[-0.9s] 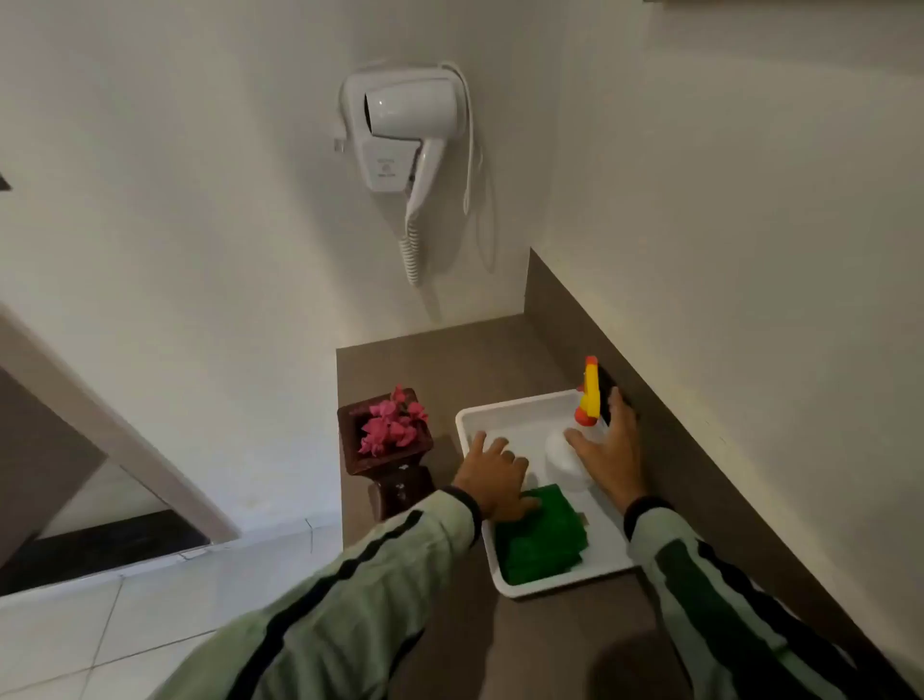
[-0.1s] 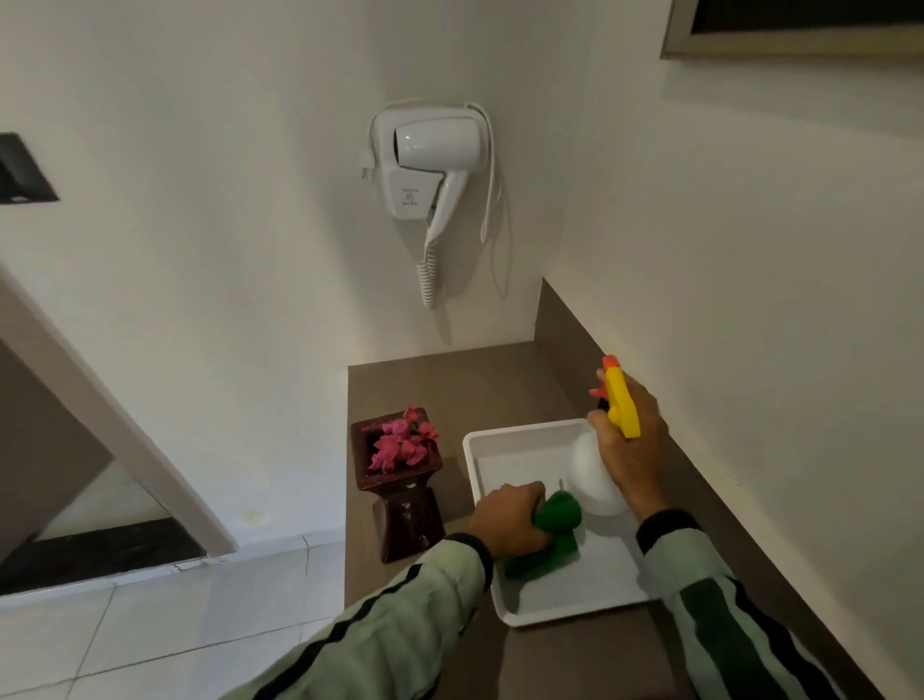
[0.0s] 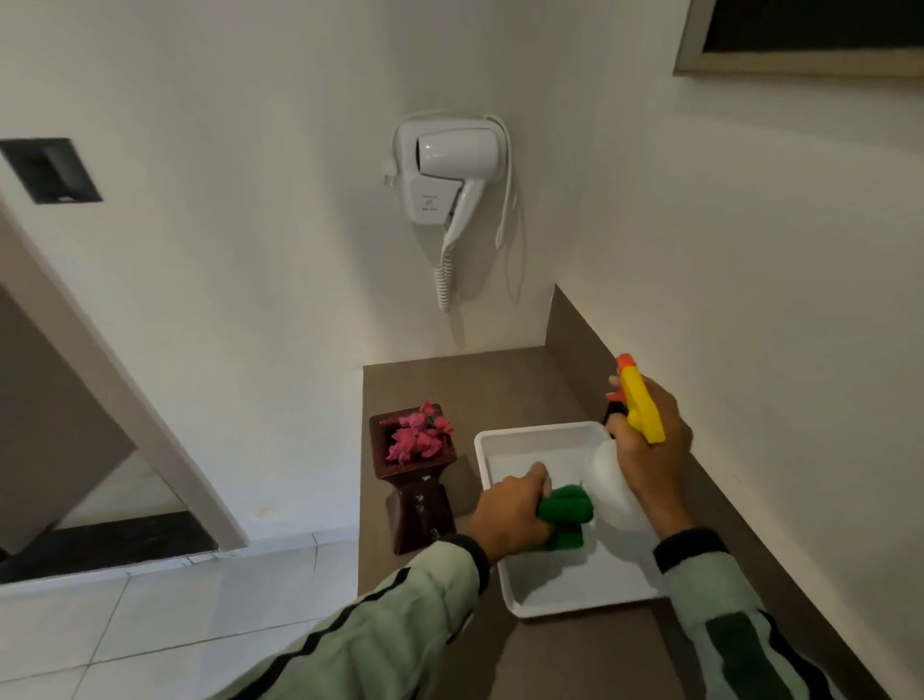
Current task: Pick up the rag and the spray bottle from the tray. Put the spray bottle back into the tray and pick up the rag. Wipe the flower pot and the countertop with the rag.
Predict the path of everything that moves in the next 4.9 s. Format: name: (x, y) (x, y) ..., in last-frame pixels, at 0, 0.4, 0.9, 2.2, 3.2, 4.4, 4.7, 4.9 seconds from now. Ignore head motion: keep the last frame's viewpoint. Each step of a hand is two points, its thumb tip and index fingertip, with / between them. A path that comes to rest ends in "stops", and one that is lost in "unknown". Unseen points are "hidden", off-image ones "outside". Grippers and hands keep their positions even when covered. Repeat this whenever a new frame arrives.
green rag: (563, 517) (411, 563) (316, 594) (419, 603) (437, 522) (394, 526) (426, 527) (419, 494)
white spray bottle with yellow trigger: (619, 463) (576, 618) outside (597, 485) stops
left hand: (556, 522)/(543, 498) (409, 554)/(392, 518) (307, 578)/(298, 562) (406, 579)/(421, 550) (409, 466)/(386, 405) (398, 469)/(383, 400) (387, 469)/(379, 400) (386, 469)/(381, 402)
right hand: (615, 415)/(615, 379) (540, 522)/(541, 521) (482, 598)/(485, 605) (387, 633)/(426, 519) (411, 534)/(458, 511) (365, 550)/(416, 516) (404, 540)/(464, 517) (391, 503)/(451, 479)

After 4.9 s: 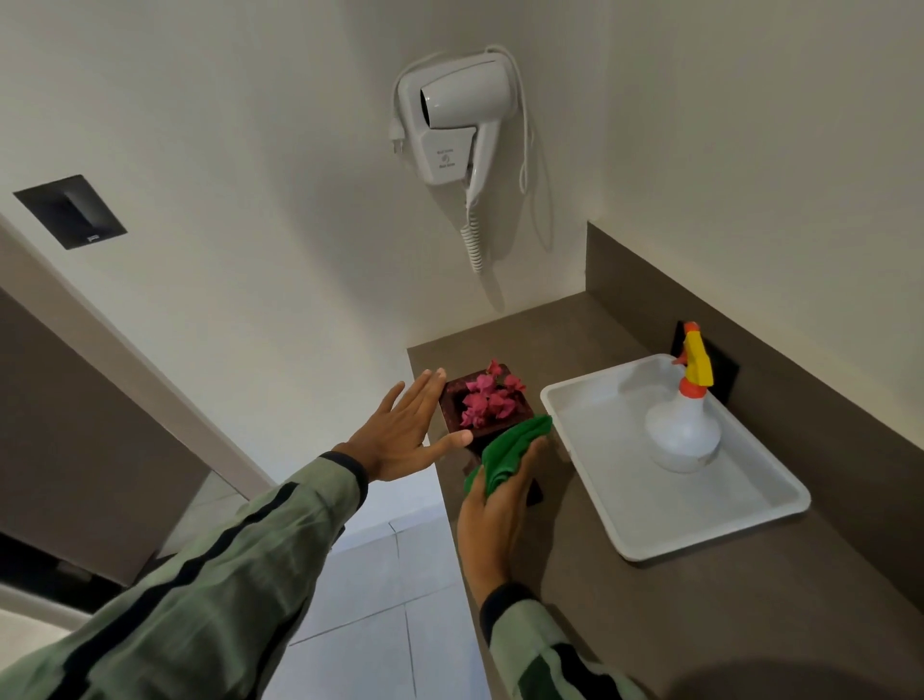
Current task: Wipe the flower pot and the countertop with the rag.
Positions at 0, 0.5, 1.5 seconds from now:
green rag: (508, 453) (522, 479) (628, 461)
left hand: (467, 434)/(444, 371) (466, 434)/(444, 372) (598, 465)/(548, 444)
right hand: (479, 468)/(537, 432) (500, 503)/(552, 465) (642, 438)/(636, 431)

